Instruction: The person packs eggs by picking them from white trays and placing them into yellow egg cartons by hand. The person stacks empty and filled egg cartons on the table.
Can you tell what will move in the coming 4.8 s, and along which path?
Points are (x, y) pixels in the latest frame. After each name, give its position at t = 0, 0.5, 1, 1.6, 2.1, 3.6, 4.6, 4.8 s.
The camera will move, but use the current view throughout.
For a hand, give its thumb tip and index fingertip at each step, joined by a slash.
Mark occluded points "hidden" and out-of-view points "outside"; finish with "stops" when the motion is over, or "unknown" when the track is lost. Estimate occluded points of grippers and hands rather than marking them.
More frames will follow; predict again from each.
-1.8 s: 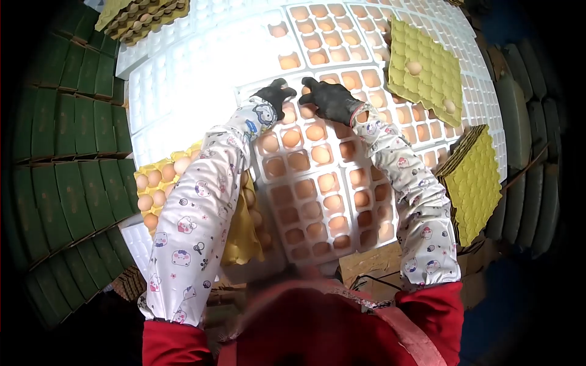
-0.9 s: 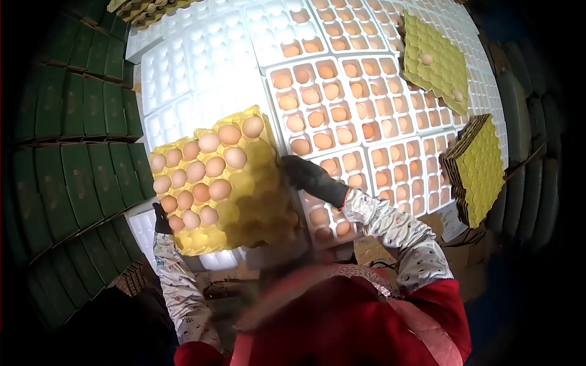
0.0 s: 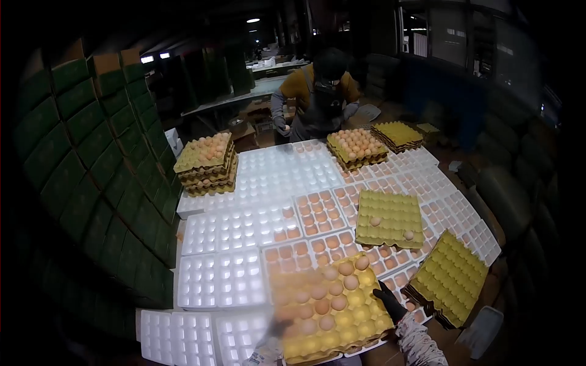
brown egg: (216, 321) (252, 326) (286, 327) (305, 312) hidden hidden hidden hidden
pale brown egg: (309, 327) (324, 325) stops
brown egg: (327, 322) (341, 321) stops
brown egg: (221, 273) (261, 280) (297, 284) stops
brown egg: (269, 274) (329, 277) stops
pale egg: (331, 273) (343, 273) stops
brown egg: (319, 291) (326, 290) (332, 290) stops
pale brown egg: (351, 282) (363, 281) stops
left hand: (290, 315)/(290, 305) (311, 340)/(307, 324) (290, 327)/(290, 320) (305, 317)/(302, 309) (293, 299)/(292, 293) (237, 301)/(232, 296) (291, 314)/(289, 303) (325, 332)/(324, 317)
right hand: (374, 293)/(369, 283) (375, 290)/(380, 274) (338, 314)/(335, 303) (327, 321)/(324, 315) (319, 300)/(322, 296) (287, 286)/(284, 272) (328, 291)/(329, 282) (343, 322)/(337, 310)

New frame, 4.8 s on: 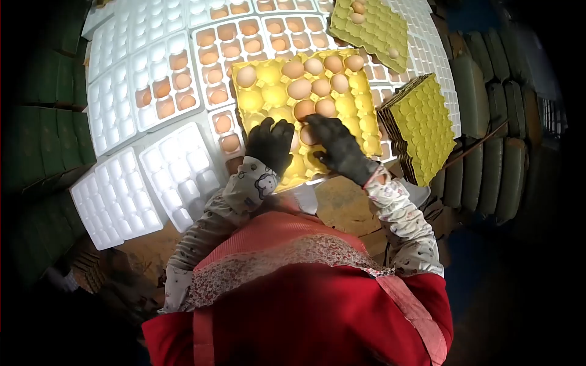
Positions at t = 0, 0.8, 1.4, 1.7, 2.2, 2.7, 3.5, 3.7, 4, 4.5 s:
white foam egg tray: (116, 199) (116, 199) (116, 199) (116, 199) (116, 199) (116, 199) (129, 193) (132, 191) (117, 194) (117, 194)
brown egg: (309, 135) (318, 106) hidden hidden hidden hidden hidden hidden hidden hidden
brown egg: (246, 76) (246, 76) (235, 60) hidden hidden hidden hidden hidden hidden hidden
handful of eggs: hidden hidden hidden (337, 102) (205, 162) (162, 155) hidden hidden hidden hidden
left hand: (289, 154)/(290, 131) (310, 117)/(309, 109) (254, 63)/(250, 50) (249, 91)/(247, 69) (174, 184)/(162, 168) (153, 152)/(143, 146) (91, 209)/(87, 211) (89, 206)/(85, 205) (175, 220)/(153, 197) (219, 219)/(197, 194)
right hand: (318, 142)/(312, 121) (329, 112)/(328, 101) (326, 91)/(326, 79) (350, 75)/(321, 78) (217, 173)/(203, 163) (165, 163)/(162, 158) (148, 179)/(140, 177) (163, 183)/(156, 178) (304, 124)/(302, 120) (355, 143)/(357, 127)

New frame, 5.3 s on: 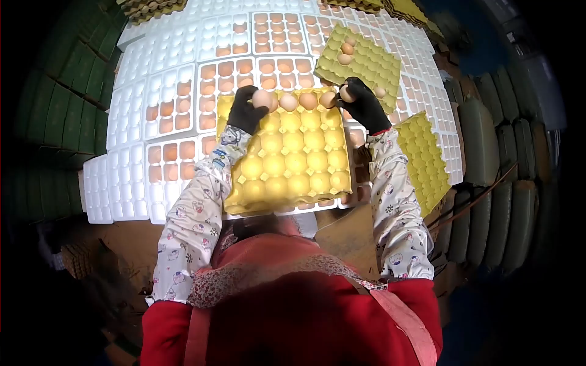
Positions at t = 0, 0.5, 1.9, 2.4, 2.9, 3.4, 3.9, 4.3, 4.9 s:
bright yellow egg tray: (286, 149) (286, 149) (286, 149) (286, 149) (282, 150) (420, 150) (421, 156) stops
brown egg: (329, 100) (339, 86) hidden hidden hidden hidden hidden hidden hidden
brown egg: hidden hidden hidden hidden hidden (307, 186) (295, 176) (286, 168) hidden
brown egg: hidden hidden hidden hidden hidden (341, 180) (340, 174) (339, 169) (314, 166)
left hand: (263, 109)/(255, 92) (265, 111)/(263, 98) (177, 227)/(162, 218) (154, 204)/(144, 199) (210, 178)/(204, 166) (251, 184)/(250, 169) (306, 191)/(305, 187) (298, 169)/(294, 165) (298, 172)/(298, 168)
right hand: (341, 97)/(342, 89) (333, 90)/(335, 82) (189, 213)/(177, 195) (165, 203)/(159, 197) (338, 155)/(348, 141) (442, 203)/(450, 199) (320, 190)/(317, 179) (332, 179)/(333, 167) (322, 166)/(317, 153)

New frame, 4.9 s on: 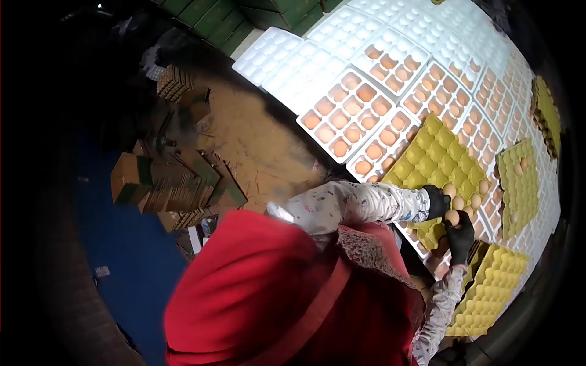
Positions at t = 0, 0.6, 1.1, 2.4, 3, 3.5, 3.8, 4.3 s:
brown egg: (451, 217) (473, 213) (495, 209) hidden hidden hidden hidden hidden
left hand: (437, 209)/(438, 206) (459, 203)/(467, 185) (459, 191)/(471, 179) (480, 73)/(480, 64) (478, 190)/(481, 189) (467, 220)/(471, 214) (467, 218)/(470, 213) (478, 196)/(479, 188)
right hand: (453, 223)/(459, 212) (459, 203)/(460, 200) (505, 197)/(495, 186) (490, 97)/(488, 96) (442, 246)/(456, 230) (448, 251)/(455, 242) (475, 258)/(477, 248) (466, 234)/(468, 232)

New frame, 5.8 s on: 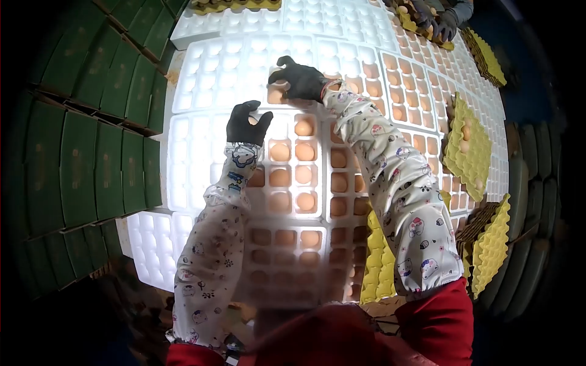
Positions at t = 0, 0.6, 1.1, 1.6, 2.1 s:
olive-yellow egg tray: (389, 252) (401, 243) (487, 256) (499, 266) (484, 286)
left hand: (269, 116)/(258, 105) (342, 262)/(344, 255) (466, 279)/(475, 257) (497, 240)/(499, 224) (390, 303)/(393, 290)
right hand: (285, 94)/(274, 79) (447, 218)/(454, 211) (489, 297)/(495, 290) (487, 299)/(490, 292) (466, 307)/(471, 302)

